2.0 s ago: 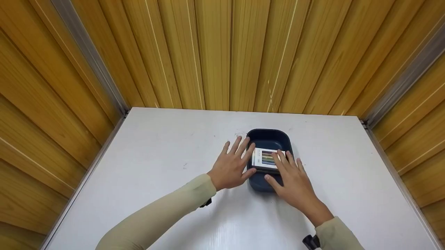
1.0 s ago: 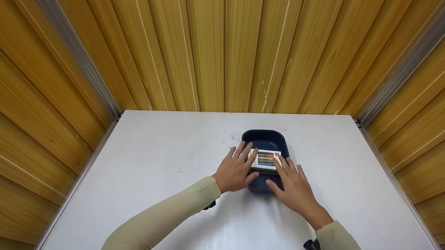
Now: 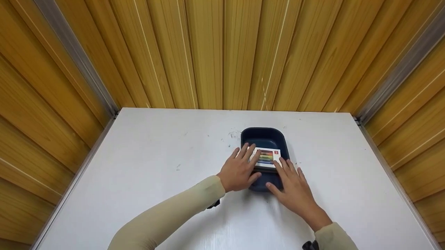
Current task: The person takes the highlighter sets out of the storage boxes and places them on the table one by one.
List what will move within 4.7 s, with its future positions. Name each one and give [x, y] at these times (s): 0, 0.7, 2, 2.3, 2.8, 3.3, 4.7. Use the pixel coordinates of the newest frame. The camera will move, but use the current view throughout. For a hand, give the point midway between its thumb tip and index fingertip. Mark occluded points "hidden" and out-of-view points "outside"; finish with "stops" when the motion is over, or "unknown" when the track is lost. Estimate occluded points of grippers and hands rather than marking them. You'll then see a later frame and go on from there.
right hand: [274, 174] [276, 176] [283, 177] [284, 178] [286, 177] stops

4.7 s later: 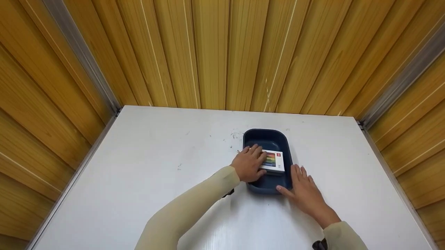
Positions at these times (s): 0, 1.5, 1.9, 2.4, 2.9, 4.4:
white box of colored highlighters: [267, 160] [268, 160] [267, 160] [267, 160] [267, 159] [260, 153]
right hand: [289, 178] [288, 176] [287, 178] [287, 178] [287, 177] [296, 166]

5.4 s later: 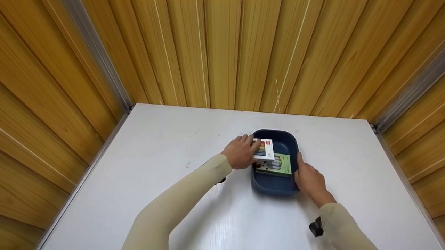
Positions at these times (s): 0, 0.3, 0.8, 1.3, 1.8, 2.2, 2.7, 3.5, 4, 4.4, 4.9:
white box of colored highlighters: [256, 149] [253, 149] [249, 148] [244, 148] [239, 150] [238, 149] [233, 149] [235, 158] stops
left hand: [263, 152] [260, 152] [256, 151] [250, 151] [246, 152] [244, 152] [240, 152] [241, 160] [241, 164] stops

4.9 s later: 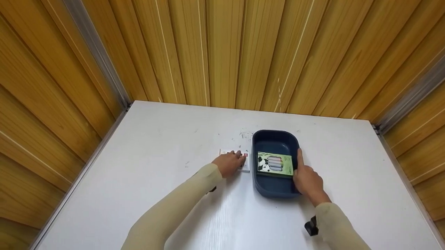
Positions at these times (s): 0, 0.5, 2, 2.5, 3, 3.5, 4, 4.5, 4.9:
white box of colored highlighters: [234, 160] [235, 159] [236, 153] [236, 151] [235, 149] stops
left hand: [244, 163] [245, 160] [245, 155] [245, 153] [245, 151] stops

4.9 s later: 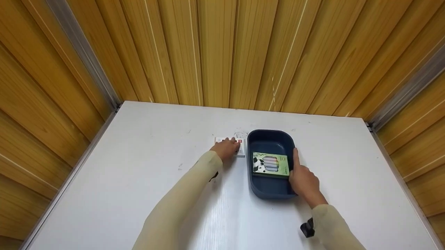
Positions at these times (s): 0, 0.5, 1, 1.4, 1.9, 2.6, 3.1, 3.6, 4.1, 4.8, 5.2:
left hand: [240, 150] [240, 149] [239, 149] [240, 150] [240, 148] [241, 149] [242, 149] [246, 147] [255, 147] [262, 150] [265, 153]

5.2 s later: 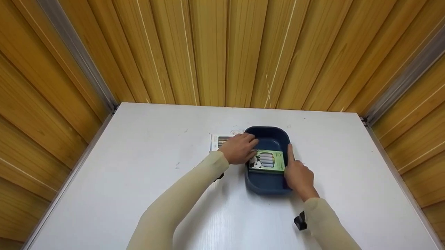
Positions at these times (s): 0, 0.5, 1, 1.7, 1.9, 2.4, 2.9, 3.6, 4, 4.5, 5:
left hand: [261, 149] [264, 155] [268, 160] [268, 164] [267, 164] [268, 164] [268, 163] stops

